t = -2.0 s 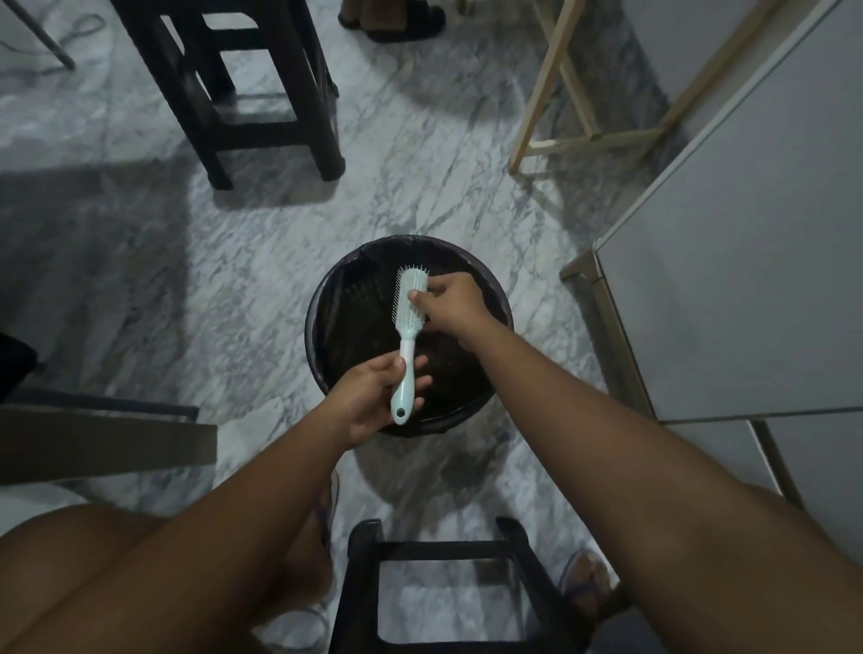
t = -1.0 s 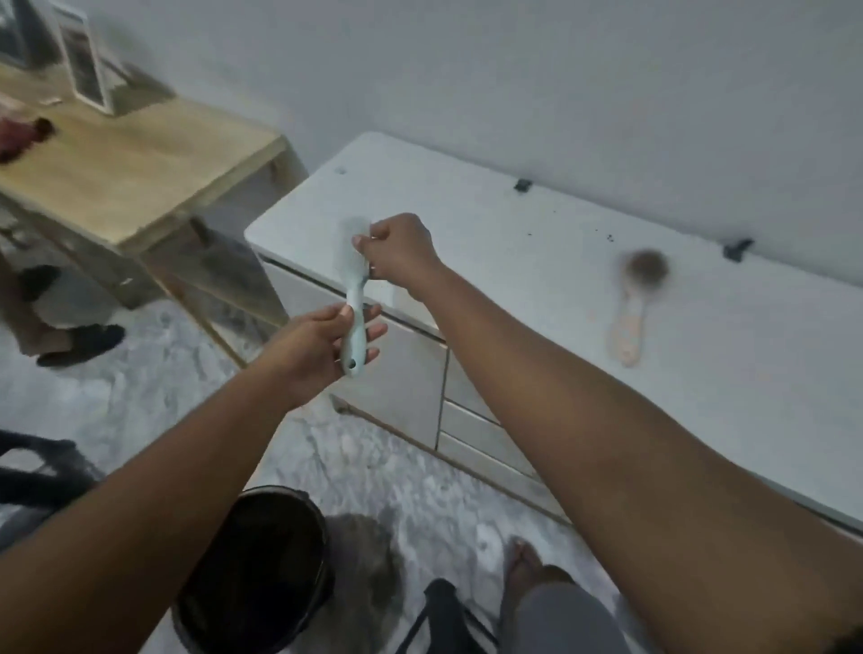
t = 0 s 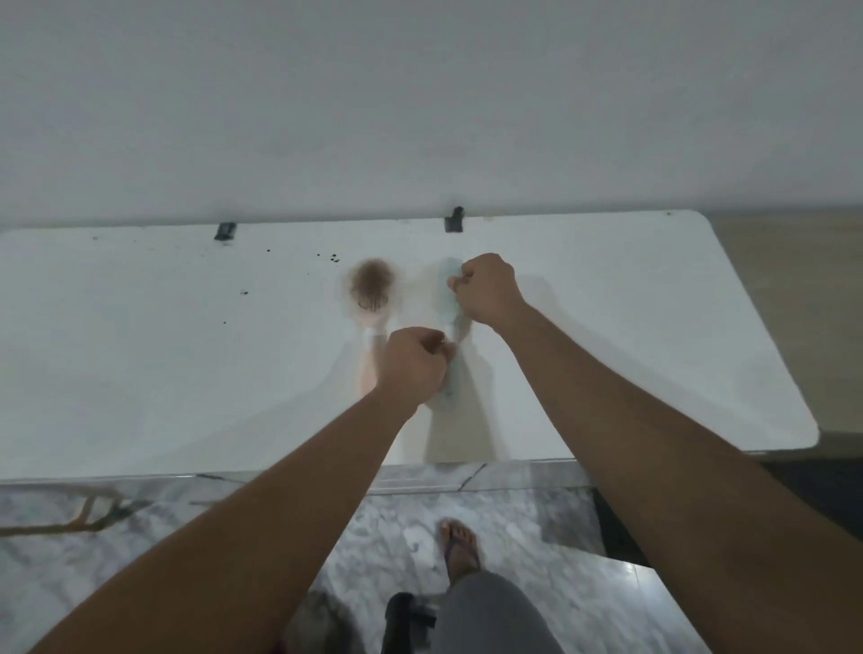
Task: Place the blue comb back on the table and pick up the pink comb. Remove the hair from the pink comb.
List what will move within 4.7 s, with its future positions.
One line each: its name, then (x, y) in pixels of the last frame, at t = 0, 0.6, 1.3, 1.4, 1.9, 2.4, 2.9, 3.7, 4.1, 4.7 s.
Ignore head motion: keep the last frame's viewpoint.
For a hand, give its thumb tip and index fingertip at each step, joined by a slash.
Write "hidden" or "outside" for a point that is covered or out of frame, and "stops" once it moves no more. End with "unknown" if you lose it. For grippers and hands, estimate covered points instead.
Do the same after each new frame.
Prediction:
light blue hairbrush: (450, 324) (444, 320) (437, 368) (437, 368) (437, 368) (437, 368) hidden hidden hidden hidden
pink hairbrush: (372, 329) (372, 329) (372, 329) (375, 331) (370, 334) (249, 346) outside outside outside outside
clump of brown hair: (371, 283) (371, 283) (371, 283) (371, 283) (361, 284) (230, 295) outside outside outside outside
left hand: (448, 343)/(447, 339) (450, 331)/(447, 331) (361, 331)/(354, 346) (377, 334)/(363, 362) (376, 373)/(363, 371) (249, 377)/(247, 367) outside outside outside outside
right hand: (458, 280)/(477, 289) (464, 274)/(472, 292) (384, 275)/(399, 269) (374, 288)/(392, 293) (360, 303)/(380, 309) (221, 316)/(253, 322) outside outside outside outside

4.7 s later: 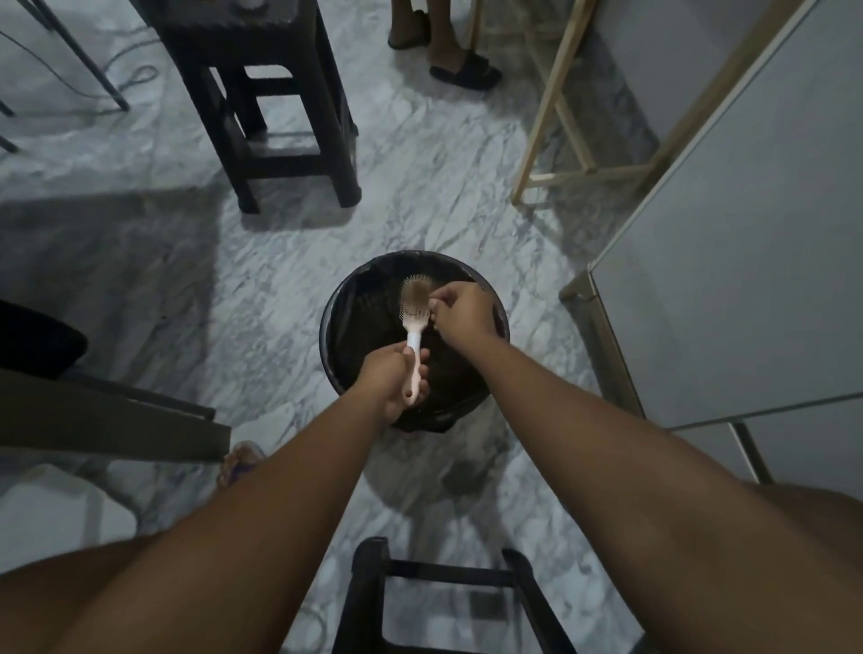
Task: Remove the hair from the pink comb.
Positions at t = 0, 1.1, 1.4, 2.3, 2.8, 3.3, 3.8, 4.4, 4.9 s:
pink hairbrush: (414, 336) (369, 353) (369, 343) (372, 355) (394, 343) (381, 355) (390, 341) (373, 323) (388, 333)
clump of brown hair: (417, 294) (397, 292) (408, 318) (410, 301) (402, 292) (417, 282) (425, 308) hidden hidden
left hand: (409, 356)/(427, 356) (372, 369)/(383, 367) (369, 358)/(376, 353) (376, 373)/(387, 369) (394, 362)/(398, 353) (385, 373)/(394, 367) (390, 357)/(393, 349) (376, 343)/(380, 332) (387, 354)/(391, 341)
right hand: (434, 304)/(428, 305) (439, 267)/(435, 271) (433, 358)/(452, 341) (495, 265)/(489, 262) (401, 300)/(412, 291) (482, 240)/(473, 239) (418, 330)/(452, 286) (448, 367)/(453, 368) (407, 300)/(406, 283)

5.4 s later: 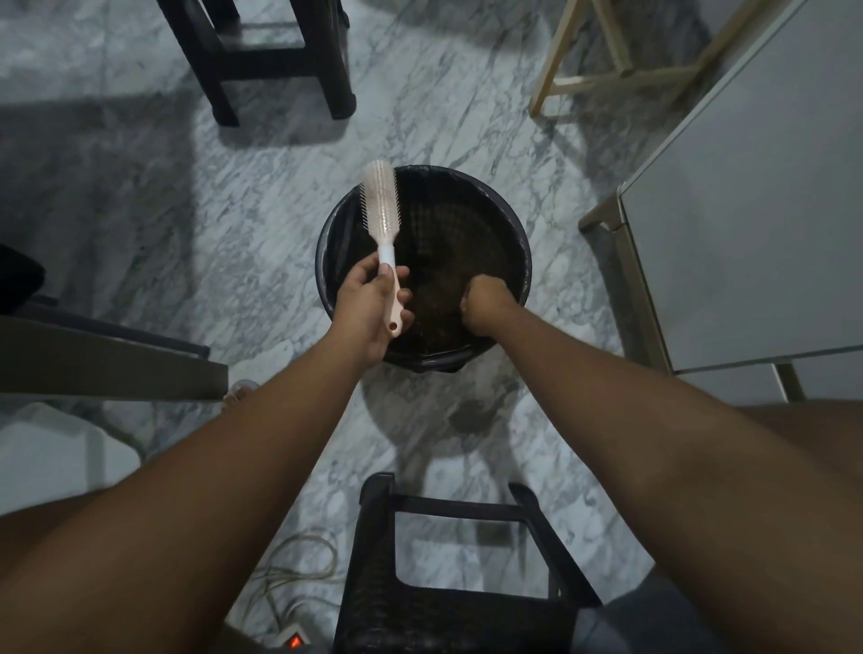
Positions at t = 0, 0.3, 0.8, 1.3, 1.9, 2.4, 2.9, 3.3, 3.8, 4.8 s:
pink hairbrush: (386, 245) (407, 270) (399, 270) (413, 275) (418, 273) (400, 288) (414, 283) (415, 286) (399, 295) (396, 264)
left hand: (388, 270)/(392, 257) (407, 292)/(409, 280) (398, 294)/(402, 279) (411, 303)/(414, 281) (413, 306)/(418, 287) (400, 315)/(404, 296) (413, 312)/(417, 293) (413, 317)/(417, 300) (399, 323)/(402, 305) (396, 296)/(402, 277)
right hand: (468, 313)/(472, 307) (434, 254)/(442, 208) (458, 277)/(459, 260) (398, 229)/(421, 222) (443, 202)/(438, 212) (473, 189)/(470, 188) (402, 234)/(417, 227) (433, 219)/(435, 228) (468, 147)/(456, 153) (448, 319)/(453, 302)

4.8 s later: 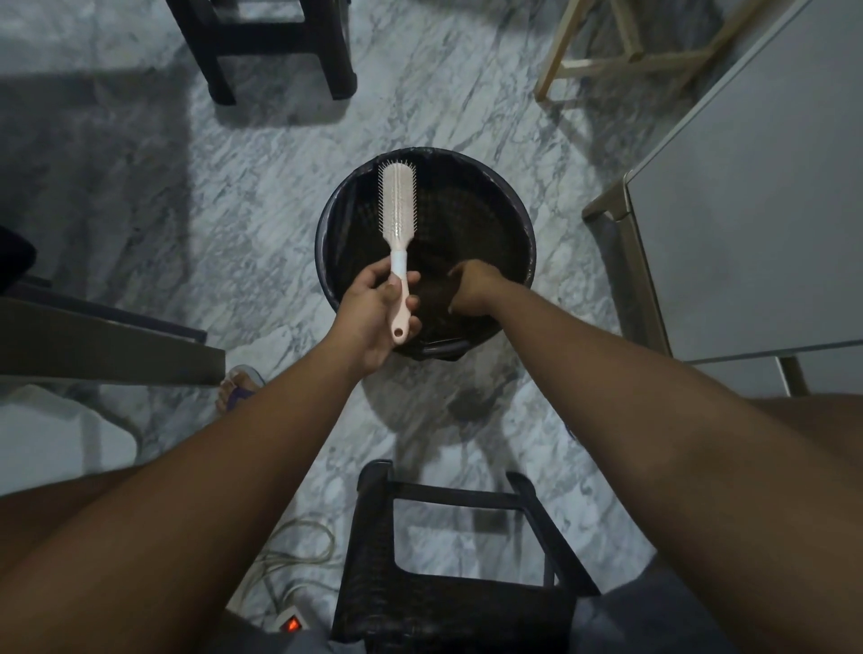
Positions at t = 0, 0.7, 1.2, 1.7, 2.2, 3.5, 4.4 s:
pink hairbrush: (398, 249) (401, 261) (415, 269) (422, 287) (412, 276) stops
left hand: (398, 282)/(404, 262) (399, 292)/(405, 274) (415, 300)/(416, 281) (420, 318)/(425, 299) (410, 305)/(418, 287) (416, 308)/(421, 293) (420, 307)/(419, 293)
right hand: (450, 307)/(454, 290) (457, 234)/(448, 239) (381, 226)/(429, 171) (425, 184)/(425, 195) (454, 262)/(450, 263) (422, 189)/(425, 197) (431, 183)/(430, 189)

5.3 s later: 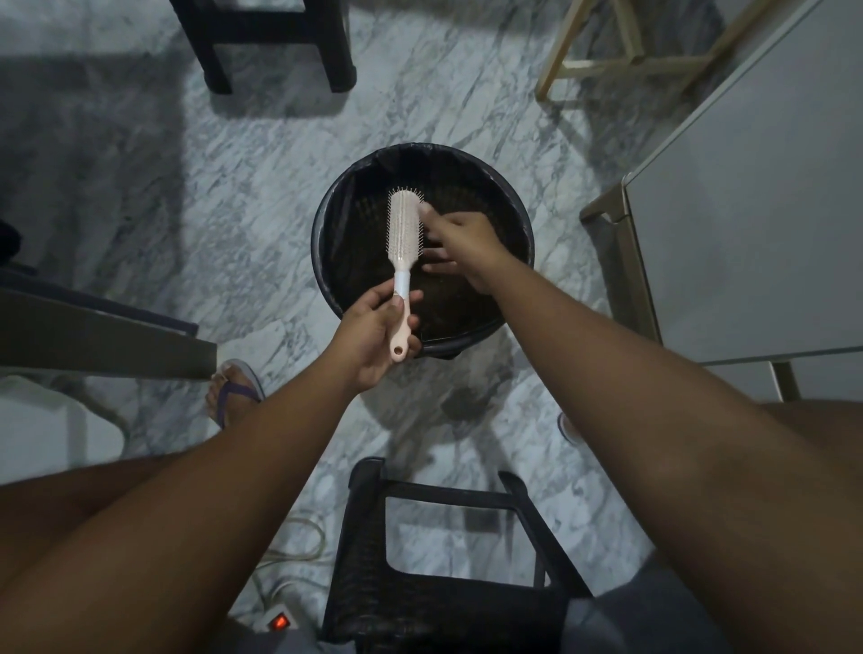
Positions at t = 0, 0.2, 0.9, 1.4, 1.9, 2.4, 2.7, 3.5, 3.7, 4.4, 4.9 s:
pink hairbrush: (402, 271) (406, 269) (414, 258) (418, 259) (376, 261) (399, 261) (401, 257) (410, 266) (407, 271) (414, 267) (419, 267)
left hand: (403, 300)/(408, 284) (407, 298)/(414, 281) (412, 290)/(424, 272) (416, 292)/(426, 272) (382, 288)/(385, 272) (400, 290)/(405, 274) (400, 285)/(405, 268) (410, 294)/(417, 280) (408, 298)/(414, 283) (414, 297)/(420, 278) (417, 300)/(425, 280)
right hand: (419, 220)/(431, 230) (404, 224)/(409, 238) (446, 205)/(422, 212) (447, 226)/(450, 266) (483, 157)/(484, 209) (418, 209)/(414, 210) (428, 207)/(431, 216) (398, 213)/(430, 206) (412, 203)/(425, 199) (401, 194)/(421, 184) (454, 156)/(460, 193)

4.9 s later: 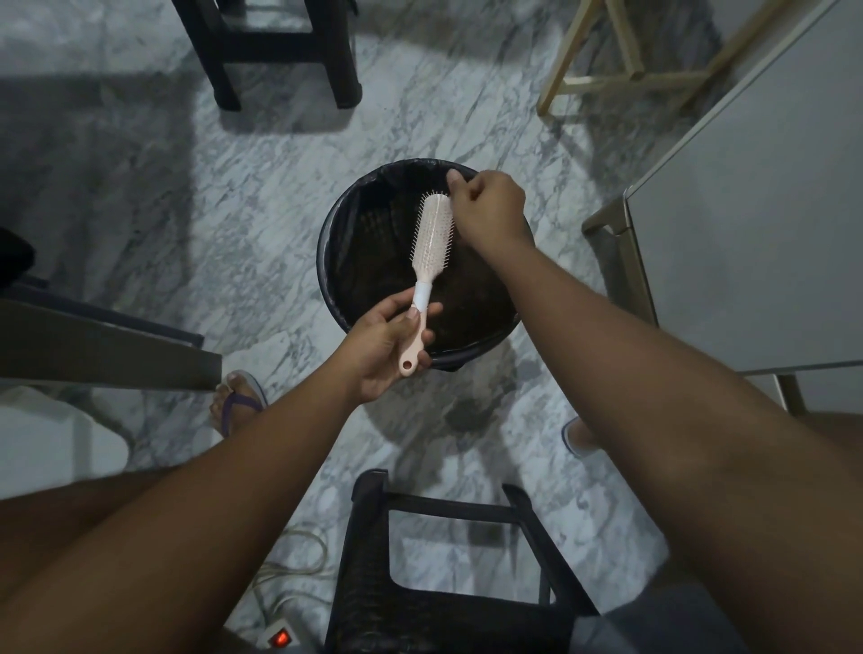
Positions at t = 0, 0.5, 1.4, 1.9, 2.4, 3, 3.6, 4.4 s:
pink hairbrush: (423, 281) (415, 288) (427, 269) (415, 273) (412, 259) (418, 271) (431, 271) (421, 268)
left hand: (421, 313)/(429, 293) (414, 319)/(418, 298) (430, 300)/(433, 278) (416, 302)/(426, 282) (413, 291)/(418, 269) (420, 303)/(423, 283) (429, 304)/(435, 283) (425, 299)/(428, 279)
right hand: (458, 173)/(464, 209) (428, 242)/(431, 239) (410, 222)/(438, 192) (439, 206)/(442, 219) (445, 202)/(435, 219) (433, 206)/(438, 212) (433, 175)/(435, 186) (432, 210)/(442, 237)

